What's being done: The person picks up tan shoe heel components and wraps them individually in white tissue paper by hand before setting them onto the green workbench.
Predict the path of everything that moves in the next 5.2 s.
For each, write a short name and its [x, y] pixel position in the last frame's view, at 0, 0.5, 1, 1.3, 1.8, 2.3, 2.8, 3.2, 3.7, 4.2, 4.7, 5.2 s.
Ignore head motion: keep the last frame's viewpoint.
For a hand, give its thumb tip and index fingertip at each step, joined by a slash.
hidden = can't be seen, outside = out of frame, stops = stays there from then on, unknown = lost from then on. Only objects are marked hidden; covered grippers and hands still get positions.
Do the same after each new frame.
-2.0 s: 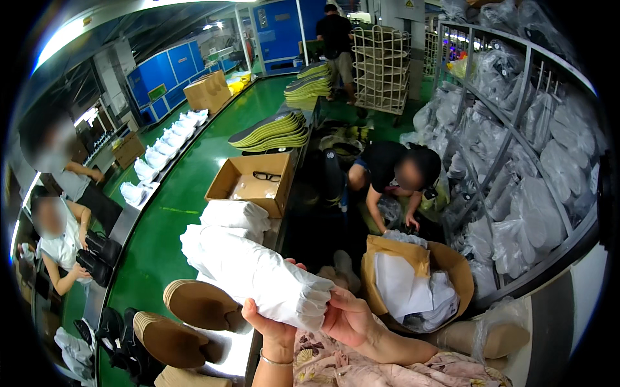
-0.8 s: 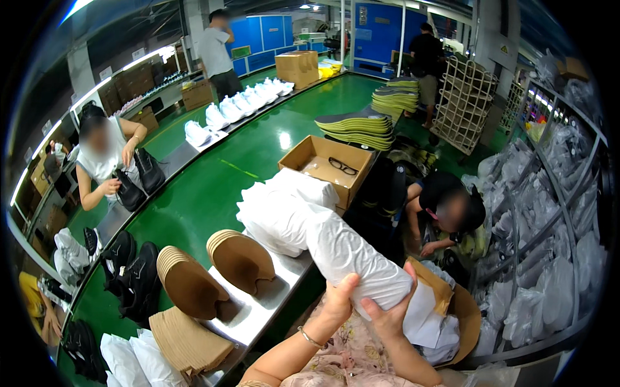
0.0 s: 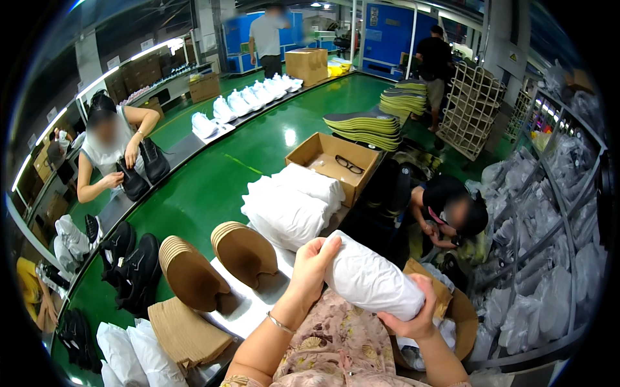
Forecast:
tissue-wrapped shoe insert: [373, 279] [322, 187] [302, 196] [296, 211] [286, 212] stops
tan molded shoe insert: [198, 281] [198, 281] [198, 281] [198, 281] [198, 281] [198, 281] [198, 281] [198, 281] [206, 293] [203, 295] [264, 305] [308, 292]
left hand: [335, 238]/[340, 241] [288, 146]/[282, 166] [281, 173]/[269, 183] [279, 177]/[269, 187] [266, 151]/[254, 149] [251, 215]/[244, 225] [202, 213]/[190, 206] [198, 234]/[189, 233] [208, 248]/[195, 235] [205, 249]/[191, 234] [222, 272]/[203, 239] [190, 246]/[185, 237]
right hand: [381, 313]/[417, 278] [329, 204]/[357, 173] [297, 221]/[331, 188] [292, 231]/[329, 202] [316, 233]/[339, 212] [278, 258]/[279, 240] [255, 240]/[255, 220] [234, 254]/[224, 244] [214, 258]/[210, 255] [222, 279]/[221, 275] [303, 274]/[290, 268] [353, 255]/[348, 245]

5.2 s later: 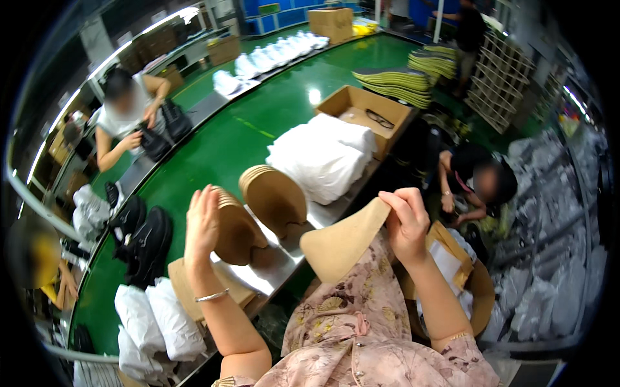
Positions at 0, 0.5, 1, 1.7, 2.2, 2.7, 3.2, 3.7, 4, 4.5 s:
tan molded shoe insert: [343, 242] [404, 257] [386, 262] [391, 263] [392, 257] [392, 236] [390, 243] [384, 233] [378, 225] hidden
white tissue paper sheet: [446, 266] [446, 266] [450, 278] [438, 278] [437, 253] [421, 270] [413, 292] [401, 278] [398, 267] [397, 263]
left hand: [216, 196]/[211, 188] [345, 223]/[350, 223] [357, 242]/[370, 251] [368, 249]/[374, 256] [377, 256]/[378, 260] [377, 251]/[380, 258] [373, 260]/[378, 261] [364, 251]/[377, 255] [360, 249]/[371, 250] [376, 260]/[376, 250]
right hand: [388, 207]/[385, 194] [399, 229]/[400, 215] [426, 257]/[433, 254] [414, 283]/[417, 283] [400, 278]/[405, 275] [366, 314]/[371, 306] [407, 276]/[402, 268] [376, 257]/[392, 235] [368, 256]/[386, 237] [366, 233]/[387, 217]

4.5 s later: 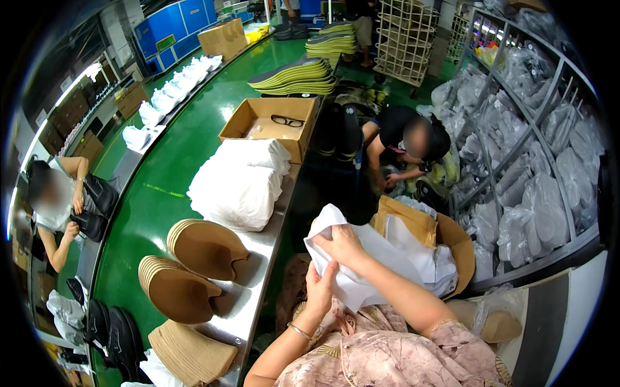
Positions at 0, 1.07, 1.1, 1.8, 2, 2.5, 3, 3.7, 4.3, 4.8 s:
white tissue paper sheet: [354, 259] [349, 254] [349, 256] [360, 232] [353, 235] [354, 260] [369, 252] [361, 230] [359, 236] [354, 220]
left hand: [332, 263]/[329, 253] [326, 250]/[305, 235] [326, 247]/[307, 233] [351, 259]/[338, 246] [344, 251]/[337, 241] [324, 248]/[345, 239] [330, 241]/[359, 231] [334, 219]/[363, 219] [338, 219]/[360, 220] [337, 206]/[358, 209]
right hand: [312, 241]/[327, 216] [352, 285]/[359, 233] [354, 286]/[359, 235] [355, 267]/[375, 221] [345, 275]/[366, 228] [377, 235]/[363, 236] [402, 227]/[380, 224] [389, 210]/[372, 212] [370, 205]/[363, 204] [375, 247]/[385, 218]

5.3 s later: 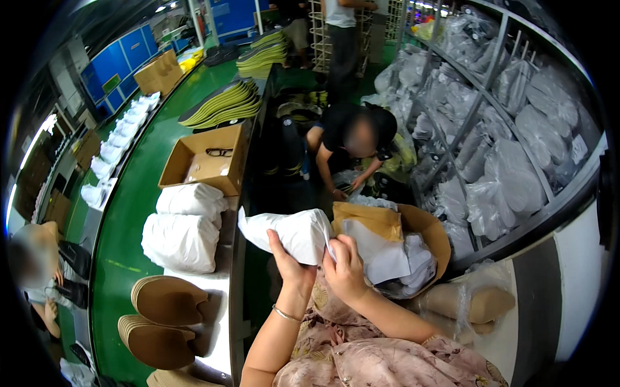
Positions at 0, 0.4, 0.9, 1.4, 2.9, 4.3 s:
white tissue paper sheet: [291, 235] [284, 237] [285, 236] [282, 236] [319, 239] [233, 190]
left hand: [266, 232]/[294, 219] [260, 238]/[286, 221] [256, 238]/[296, 218] [254, 238]/[301, 215] [263, 223]/[275, 221] [157, 189]/[163, 187]
right hand: [327, 251]/[330, 242] [323, 251]/[325, 248] [330, 245]/[311, 236] [330, 252]/[308, 231] [345, 280]/[367, 244] [259, 211]/[273, 171]

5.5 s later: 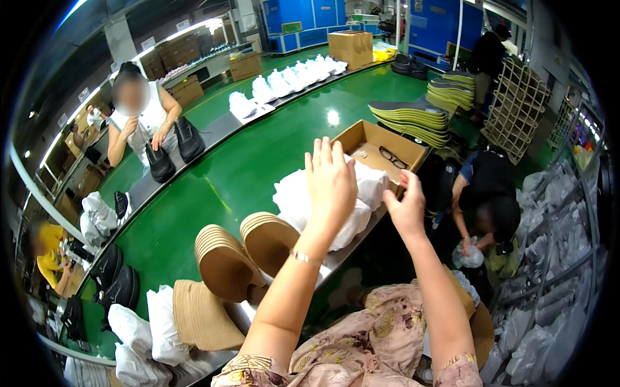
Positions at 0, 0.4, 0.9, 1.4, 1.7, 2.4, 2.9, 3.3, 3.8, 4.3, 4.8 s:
tan molded shoe insert: [232, 270] [232, 270] [230, 280] [230, 279] [233, 284] [362, 293] [400, 318] [394, 292] [386, 292] [396, 290] [393, 274]
white tissue paper sheet: hidden hidden hidden hidden hidden hidden [464, 327] [436, 324] [430, 327] [440, 319] [431, 315]
left hand: [351, 163]/[334, 146] [193, 228]/[185, 211] [225, 238]/[232, 231] [231, 240]/[237, 231] [227, 238]/[232, 228] [205, 221]/[210, 213] [385, 285]/[396, 297] [378, 269]/[394, 278] [373, 271]/[383, 280] [383, 275]/[384, 281] [385, 286]/[385, 289]
right hand: [386, 193]/[400, 174] [302, 265]/[297, 259] [240, 249]/[236, 244] [243, 248]/[241, 248] [247, 273]/[248, 271] [412, 251]/[414, 245] [429, 282]/[432, 271] [433, 313]/[430, 314] [422, 300]/[419, 306] [431, 314]/[430, 314] [369, 327]/[371, 324]

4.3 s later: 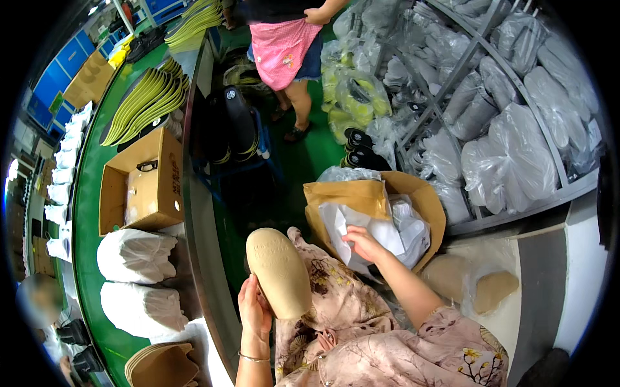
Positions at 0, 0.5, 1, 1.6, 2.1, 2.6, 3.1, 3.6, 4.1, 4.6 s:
tan molded shoe insert: [279, 273] [257, 277] [258, 287] [259, 293] [225, 283] hidden hidden hidden hidden hidden
white tissue paper sheet: [356, 235] [329, 284] [316, 292] [298, 281] [302, 354] [269, 337] [272, 330] [268, 331] [229, 313] [250, 323]
left hand: [251, 278]/[261, 278] [262, 290]/[266, 289] [260, 297]/[273, 292] [270, 309]/[275, 300] [257, 302]/[261, 285] [256, 311]/[258, 290] [254, 310]/[257, 289] [262, 312]/[267, 293] [242, 307]/[242, 270] [242, 322]/[244, 279]
right hand: [343, 236]/[342, 236] [288, 342]/[288, 335] [290, 343]/[291, 334] [314, 254]/[322, 224] [232, 310]/[234, 243] [247, 297]/[235, 257] [271, 324]/[246, 248] [276, 326]/[246, 256] [249, 301]/[219, 286] [284, 269]/[270, 264]

